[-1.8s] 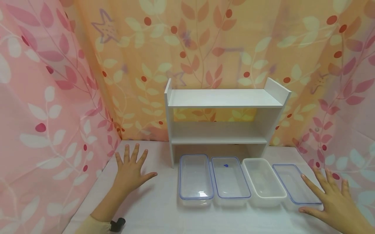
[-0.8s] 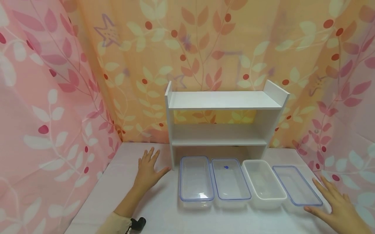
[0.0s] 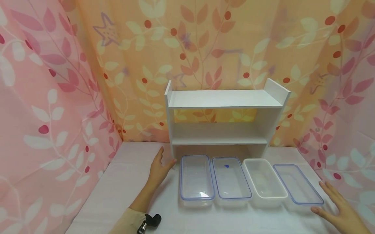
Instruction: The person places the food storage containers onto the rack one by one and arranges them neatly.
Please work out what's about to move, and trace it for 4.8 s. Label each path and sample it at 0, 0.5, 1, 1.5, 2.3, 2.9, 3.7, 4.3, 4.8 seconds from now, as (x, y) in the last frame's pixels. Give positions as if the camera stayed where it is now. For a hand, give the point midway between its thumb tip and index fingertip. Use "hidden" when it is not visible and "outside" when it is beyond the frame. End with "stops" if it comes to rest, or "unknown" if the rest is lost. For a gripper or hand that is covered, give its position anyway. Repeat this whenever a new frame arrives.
clear container with blue-rimmed lid: (296, 187) (296, 187) (296, 187) (296, 187) (296, 187) (297, 187) (307, 182) (313, 174) (309, 168)
right hand: (319, 194) (318, 195) (316, 199) (311, 199) (305, 198) (309, 198) (322, 192) (327, 186) (324, 180)

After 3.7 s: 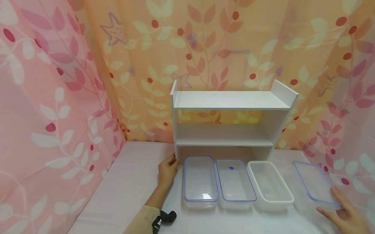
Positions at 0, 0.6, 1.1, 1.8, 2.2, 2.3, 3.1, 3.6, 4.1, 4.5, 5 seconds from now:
clear container with blue-rimmed lid: (314, 187) (320, 179) (317, 172) (306, 162) (300, 156) (298, 154) (278, 143) (271, 134) (264, 122) (256, 114) (244, 104)
right hand: (329, 197) (335, 191) (332, 185) (322, 176) (316, 170) (314, 169) (295, 156) (289, 145) (282, 132) (272, 121) (257, 109)

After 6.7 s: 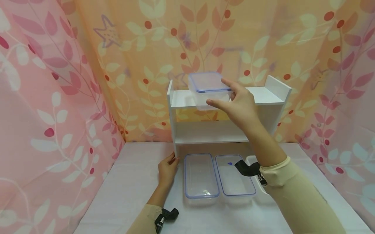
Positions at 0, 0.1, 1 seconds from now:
clear container with blue-rimmed lid: (209, 89) (208, 88) (199, 88)
right hand: (214, 89) (213, 89) (202, 87)

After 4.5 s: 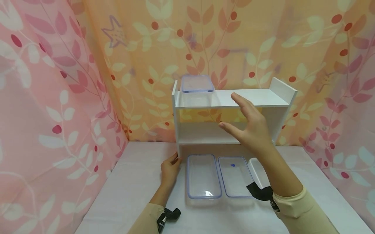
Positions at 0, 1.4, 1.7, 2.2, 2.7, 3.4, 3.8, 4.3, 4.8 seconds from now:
right hand: (225, 111) (268, 152) (273, 160) (282, 170) (287, 176) (285, 185) (283, 189) (281, 191) (280, 191)

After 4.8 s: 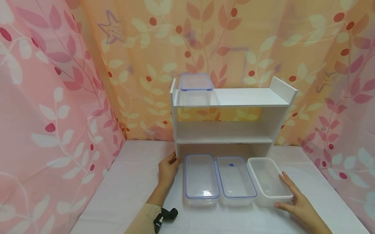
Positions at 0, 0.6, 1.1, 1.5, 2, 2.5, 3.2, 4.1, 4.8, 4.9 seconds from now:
clear container with white-rimmed lid: (269, 180) (269, 180) (270, 181) (272, 179) (275, 176) (279, 173) (286, 161) (307, 132) (305, 109) (303, 108)
right hand: (278, 191) (278, 191) (280, 190) (282, 189) (287, 185) (292, 181) (304, 170) (328, 139) (327, 110) (325, 108)

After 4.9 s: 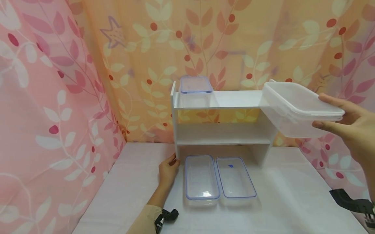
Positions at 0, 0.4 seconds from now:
clear container with white-rimmed lid: (299, 109) (289, 102)
right hand: (319, 108) (309, 102)

